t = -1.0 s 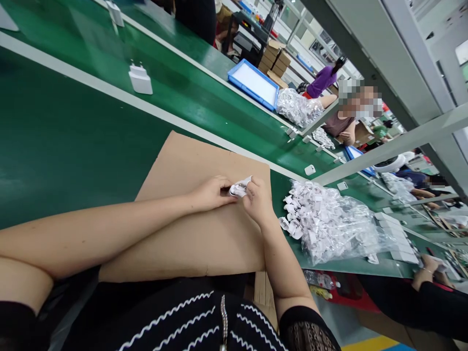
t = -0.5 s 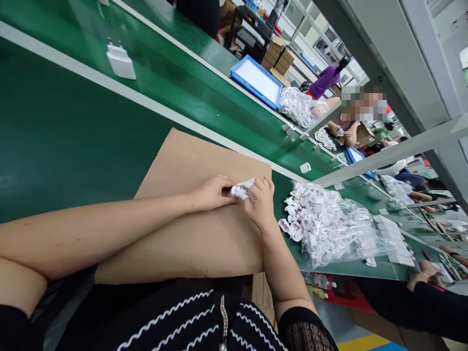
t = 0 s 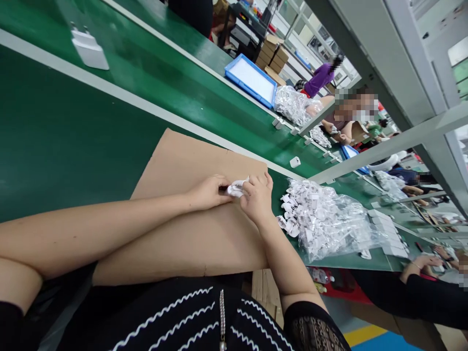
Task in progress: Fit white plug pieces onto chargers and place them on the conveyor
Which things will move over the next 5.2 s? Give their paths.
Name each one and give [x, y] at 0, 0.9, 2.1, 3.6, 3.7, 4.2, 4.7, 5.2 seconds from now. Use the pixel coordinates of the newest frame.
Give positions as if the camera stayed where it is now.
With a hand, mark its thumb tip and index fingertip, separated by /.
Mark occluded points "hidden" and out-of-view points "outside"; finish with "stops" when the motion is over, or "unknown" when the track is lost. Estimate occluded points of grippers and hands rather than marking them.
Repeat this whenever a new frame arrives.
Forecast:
white charger body: [233, 190] [241, 199] [223, 122] [29, 1] stops
white charger body: [295, 162] [295, 162] [295, 162] [243, 192] [242, 190] [236, 186] [229, 184] [227, 183]
white plug piece: hidden hidden [231, 191] [253, 183] [251, 181] [247, 184] [236, 184] [238, 183]
left hand: [237, 198]/[230, 195] [234, 201]/[234, 192] [228, 130]/[223, 125] [238, 196]/[232, 187] [237, 196]/[234, 186] [234, 194]/[231, 188] [235, 194]/[230, 191] [236, 194]/[228, 191]
right hand: [244, 193]/[237, 191] [286, 237]/[280, 227] [234, 197]/[235, 189] [251, 179]/[252, 174] [249, 179]/[250, 174] [244, 184]/[246, 177] [241, 190]/[231, 182] [245, 190]/[234, 180]

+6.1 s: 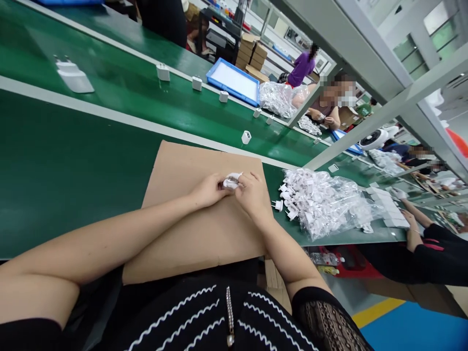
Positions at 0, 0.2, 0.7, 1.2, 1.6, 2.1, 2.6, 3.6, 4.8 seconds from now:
white charger body: [229, 183] [229, 182] [229, 184] [209, 124] [158, 104] [26, 53] stops
white charger body: [246, 137] [246, 137] [246, 137] [246, 137] [246, 137] [255, 151] [256, 191] [230, 185] [234, 192]
white plug piece: [278, 205] [278, 205] [265, 194] [251, 182] [238, 185] [254, 178] [252, 185] [238, 187] hidden
left hand: [234, 191]/[228, 191] [232, 190]/[226, 189] [232, 192]/[232, 180] [209, 136]/[204, 130] [215, 124]/[202, 111] [233, 158]/[234, 148] [239, 197]/[236, 190] [238, 195]/[233, 194] [237, 191]/[238, 183]
right hand: [239, 187]/[230, 185] [239, 187]/[230, 184] [266, 200]/[266, 188] [253, 187]/[248, 179] [244, 191]/[238, 182] [257, 181]/[255, 173] [252, 188]/[251, 177] [242, 191]/[232, 187] [247, 183]/[251, 172]

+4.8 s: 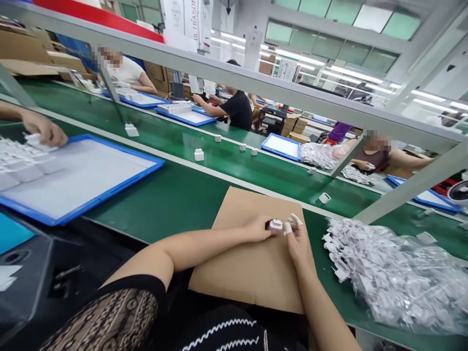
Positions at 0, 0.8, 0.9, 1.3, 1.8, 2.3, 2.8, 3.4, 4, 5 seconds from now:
white charger body: [276, 225] [268, 172] [236, 159] stops
white charger body: [325, 198] [325, 198] [325, 198] [325, 198] [325, 198] [325, 198] [325, 198] [325, 198] [325, 198] [276, 214]
white plug piece: hidden [294, 223] [294, 224] hidden hidden hidden hidden [290, 218] [276, 227] [280, 217]
left hand: [277, 231]/[278, 224] [261, 183]/[252, 169] [265, 191]/[258, 176] [264, 215]/[264, 205] [265, 217]/[266, 210] [265, 218]/[266, 212] [265, 218]/[266, 211] [266, 218]/[269, 212] [275, 182]/[263, 173] [271, 228]/[269, 215]
right hand: [286, 224]/[290, 215] [292, 223]/[286, 219] [294, 224]/[287, 218] [318, 246]/[323, 239] [339, 241]/[356, 243] [323, 244]/[337, 244] [312, 247]/[306, 238] [291, 221]/[292, 211] [280, 233]/[275, 224] [280, 217]/[279, 215]

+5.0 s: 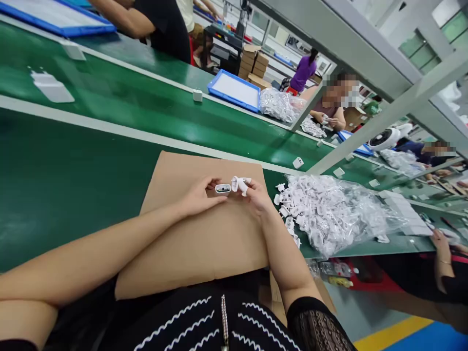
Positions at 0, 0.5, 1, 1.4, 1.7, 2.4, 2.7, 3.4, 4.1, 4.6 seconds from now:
white charger body: [223, 188] [209, 187] [206, 187] [208, 192] [228, 182] [214, 129] [123, 116] stops
white charger body: [298, 163] [298, 163] [298, 163] [298, 163] [298, 163] [298, 163] [298, 163] [232, 186] [223, 189] [222, 187]
white plug piece: [237, 184] [227, 188] [228, 187] [227, 188] hidden hidden hidden hidden hidden hidden
white plug piece: hidden hidden hidden hidden hidden [257, 183] [249, 190] [247, 184] [234, 186] [233, 185]
left hand: [227, 197]/[225, 182] [228, 197]/[224, 196] [228, 197]/[224, 195] [229, 197]/[225, 196] [229, 187]/[226, 182] [211, 137]/[197, 118] [251, 158]/[254, 141] [237, 194]/[233, 180] [233, 195]/[230, 191] [232, 196]/[229, 192]
right hand: [236, 184]/[236, 181] [232, 193]/[221, 189] [235, 194]/[223, 190] [233, 194]/[222, 189] [253, 184]/[258, 169] [258, 186]/[258, 176] [244, 192]/[251, 183] [247, 181]/[245, 173] [240, 191]/[233, 189] [241, 191]/[235, 192]

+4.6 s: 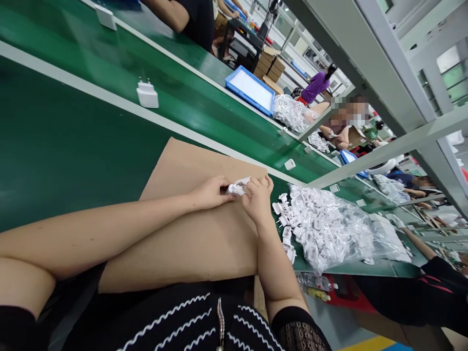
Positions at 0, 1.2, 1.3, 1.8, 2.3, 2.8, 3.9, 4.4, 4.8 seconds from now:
white charger body: [234, 189] [239, 148] [229, 136] [55, 56] stops
white charger body: [290, 164] [290, 164] [290, 164] [290, 164] [289, 168] [279, 208] [237, 193] [232, 192] [231, 191]
white plug piece: hidden hidden hidden [243, 195] [238, 197] [254, 189] [247, 185] [237, 189] [237, 189]
left hand: [238, 197]/[233, 193] [230, 155]/[224, 150] [226, 141]/[219, 137] [254, 155]/[259, 142] [262, 159]/[262, 154] [238, 191]/[231, 185] [237, 200]/[236, 193] [236, 199]/[231, 195] [236, 199]/[231, 195]
right hand: [246, 194]/[240, 194] [276, 204]/[276, 195] [276, 202]/[274, 194] [242, 198]/[242, 189] [238, 202]/[234, 192] [250, 193]/[253, 184] [243, 191]/[246, 181] [240, 194]/[235, 193] [243, 194]/[237, 196]

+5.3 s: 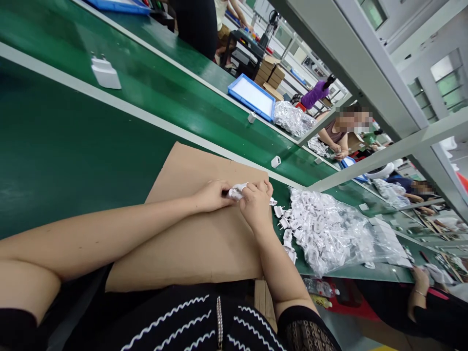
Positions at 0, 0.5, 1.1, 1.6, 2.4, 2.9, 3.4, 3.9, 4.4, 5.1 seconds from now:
white charger body: [235, 193] [241, 196] [239, 197] [256, 207] [263, 209] [267, 212] [212, 128] [197, 115] stops
white charger body: [276, 162] [276, 162] [276, 162] [276, 162] [276, 162] [276, 162] [276, 162] [234, 131] [243, 187] [233, 196]
white plug piece: hidden hidden hidden hidden hidden hidden [261, 195] [252, 190] [253, 190] [243, 194]
left hand: [238, 202]/[233, 199] [240, 202]/[236, 199] [237, 202]/[236, 195] [230, 199]/[230, 196] [233, 198]/[229, 199] [234, 201]/[233, 196] [198, 126]/[194, 119] [212, 134]/[204, 120] [236, 192]/[239, 184] [238, 202]/[235, 197]
right hand: [243, 196]/[235, 197] [245, 196]/[240, 184] [241, 200]/[239, 198] [238, 201]/[237, 189] [238, 202]/[239, 194] [247, 193]/[248, 184] [262, 199]/[262, 192] [247, 195]/[251, 186] [251, 191]/[252, 185] [242, 196]/[241, 191]

